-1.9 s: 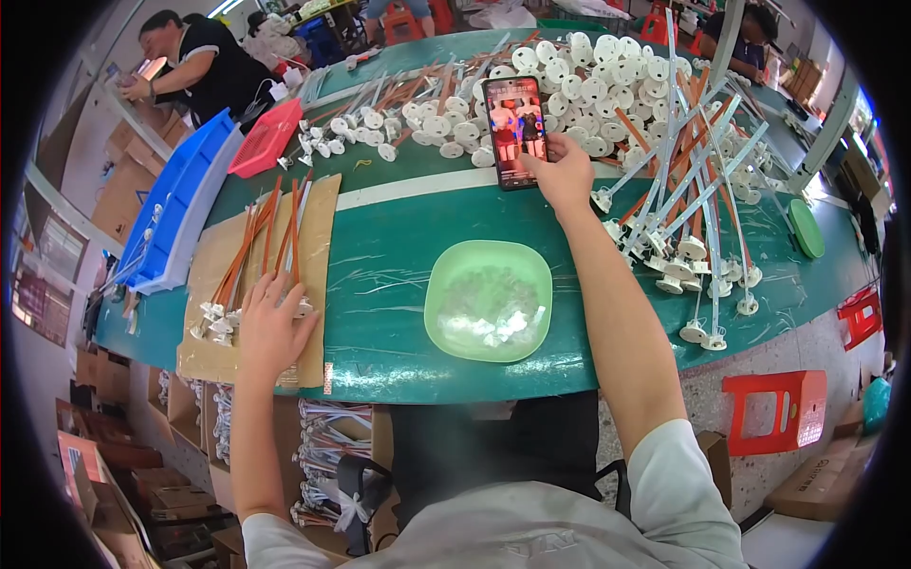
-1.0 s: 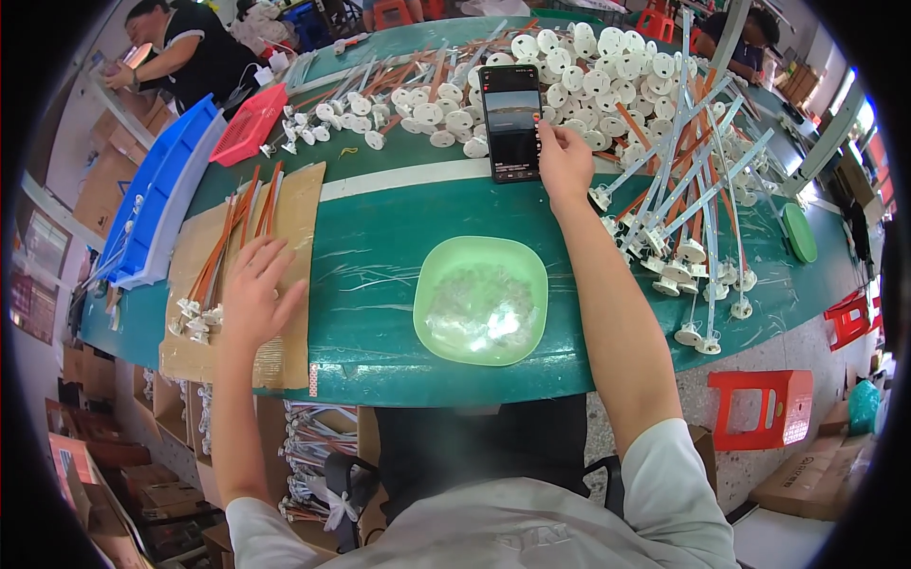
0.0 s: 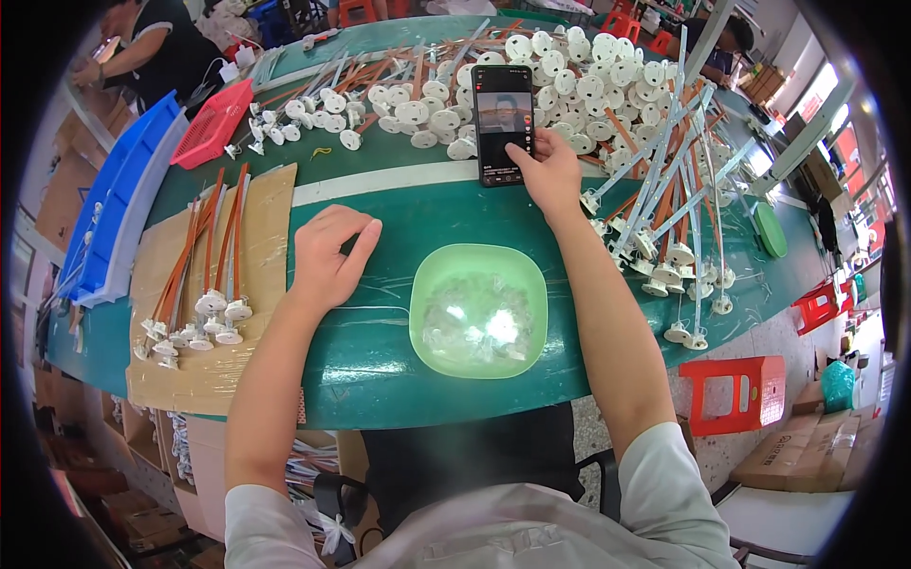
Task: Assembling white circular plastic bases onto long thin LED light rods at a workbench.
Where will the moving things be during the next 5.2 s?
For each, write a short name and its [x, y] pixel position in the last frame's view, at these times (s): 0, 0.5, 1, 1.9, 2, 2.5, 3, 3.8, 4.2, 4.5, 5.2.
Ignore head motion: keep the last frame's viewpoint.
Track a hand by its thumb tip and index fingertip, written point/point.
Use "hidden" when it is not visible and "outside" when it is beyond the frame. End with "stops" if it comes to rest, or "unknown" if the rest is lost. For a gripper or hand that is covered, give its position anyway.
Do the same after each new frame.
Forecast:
LED rod with white round base: [715, 220] [715, 220] [715, 220] [712, 211] [711, 207] [763, 244] [464, 118] [362, 178] [371, 188] [275, 216] [288, 251]
left hand: [372, 223]/[371, 227] [375, 226]/[370, 231] [372, 225]/[366, 231] [372, 226]/[366, 229] [373, 228]/[367, 231] [380, 233]/[371, 236] [455, 326]/[473, 266] [418, 303]/[427, 237] [407, 305]/[417, 251] [411, 268]/[381, 229] [425, 304]/[400, 237]
right hand: [512, 147]/[529, 131] [510, 155]/[523, 128] [555, 125]/[544, 130] [710, 277]/[722, 270] [727, 263]/[738, 258] [748, 259]/[752, 267] [447, 228]/[465, 218] [450, 289]/[442, 275] [444, 299]/[439, 279] [473, 264]/[473, 242] [473, 325]/[454, 308]

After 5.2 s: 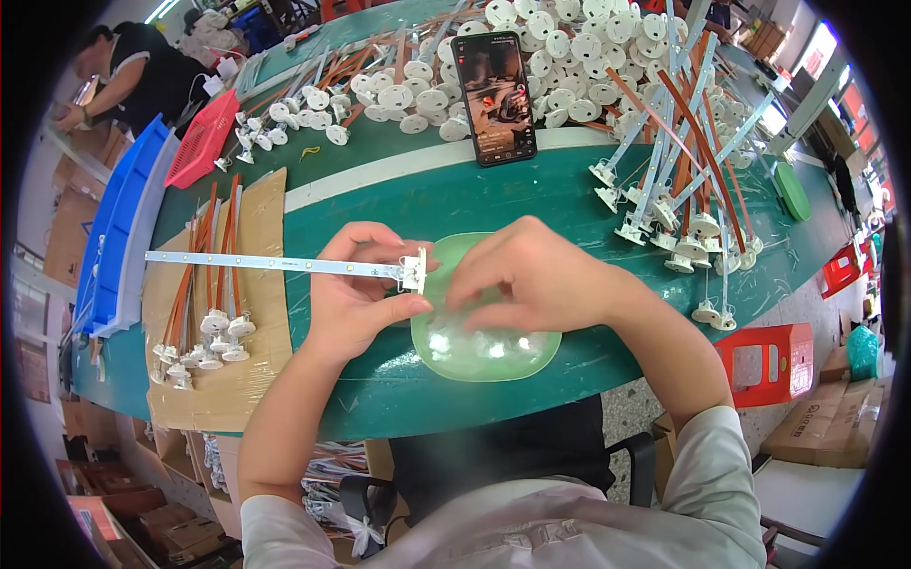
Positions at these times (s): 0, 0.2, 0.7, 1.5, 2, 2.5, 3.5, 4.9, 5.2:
LED rod with white round base: [278, 263] [274, 266] [277, 270] [270, 309] [269, 312] [264, 326] [263, 303] [279, 354] [282, 315]
left hand: [426, 305]/[393, 234] [428, 309]/[400, 249] [422, 312]/[398, 237] [448, 346]/[444, 268] [446, 341]/[441, 277] [441, 329]/[432, 265] [433, 327]/[427, 263] [446, 328]/[438, 273] [416, 311]/[396, 234]
right hand: [480, 323]/[457, 307] [466, 275]/[455, 267] [455, 263]/[450, 250] [462, 270]/[462, 267] [465, 266]/[459, 260] [455, 268]/[446, 259] [450, 269]/[442, 259] [458, 246]/[451, 246] [468, 263]/[465, 260]

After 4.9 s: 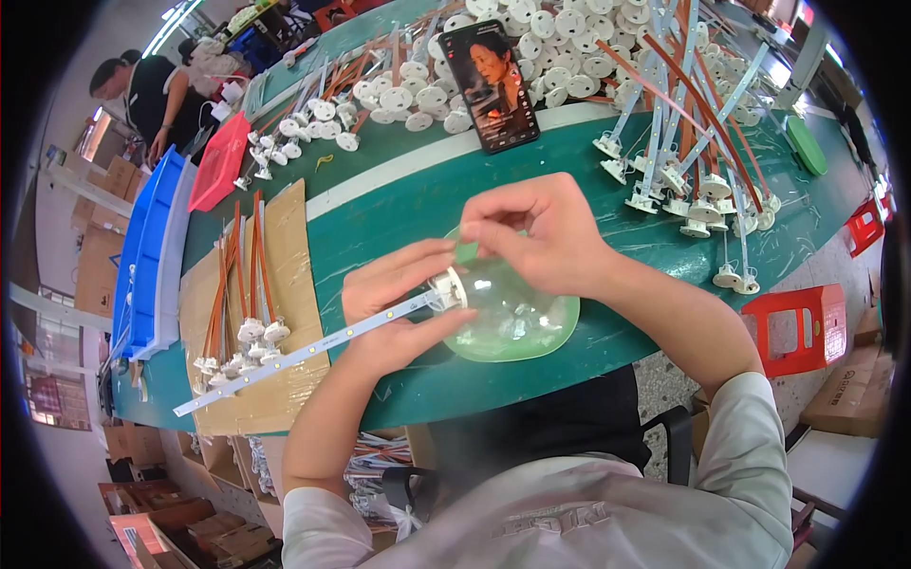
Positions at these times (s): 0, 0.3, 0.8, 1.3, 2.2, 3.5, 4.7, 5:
LED rod with white round base: [310, 351] [311, 315] [330, 297] [329, 285] [318, 281] [262, 259] stops
left hand: [467, 313]/[453, 261] [436, 299]/[409, 229] [430, 317]/[416, 235] [436, 309]/[422, 238] [439, 315]/[420, 250] [304, 313]/[284, 314] [428, 232]/[424, 229] [436, 233]/[429, 236]
right hand: [468, 233]/[462, 234] [477, 248]/[473, 246] [460, 286]/[458, 281] [457, 284]/[450, 275] [463, 286]/[445, 278] [454, 268]/[466, 260] [756, 187]/[759, 170] [753, 187]/[753, 182]

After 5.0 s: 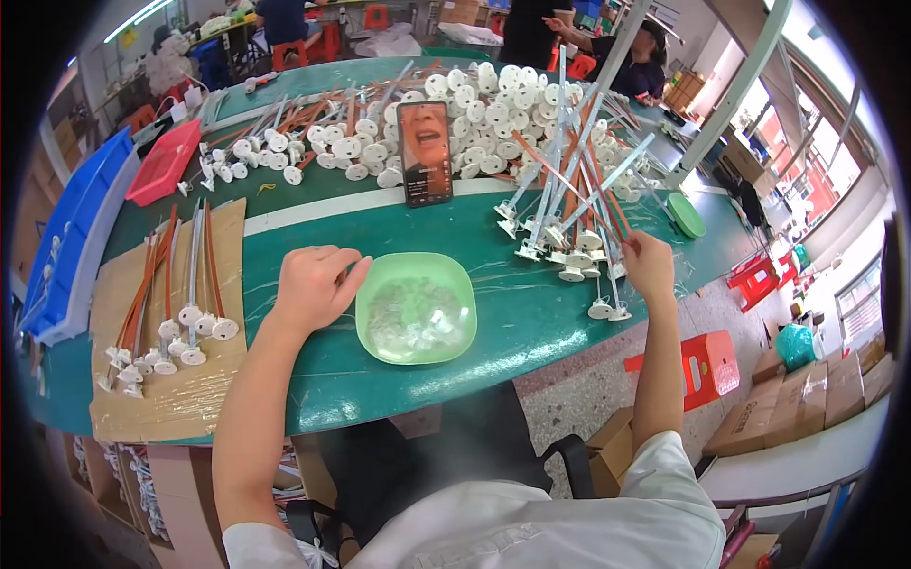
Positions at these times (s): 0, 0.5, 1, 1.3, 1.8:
orange-backed LED rod with white base: [601, 185] [720, 198] [359, 140] [384, 183] [316, 198]
left hand: [361, 262]/[355, 264] [396, 280]/[385, 253] [425, 315]/[410, 285] [414, 323]/[413, 290] [378, 305]/[390, 272]
right hand: [628, 247]/[629, 243] [642, 240]/[643, 239] [391, 252]/[406, 248] [390, 253]/[403, 246] [399, 296]/[394, 279]

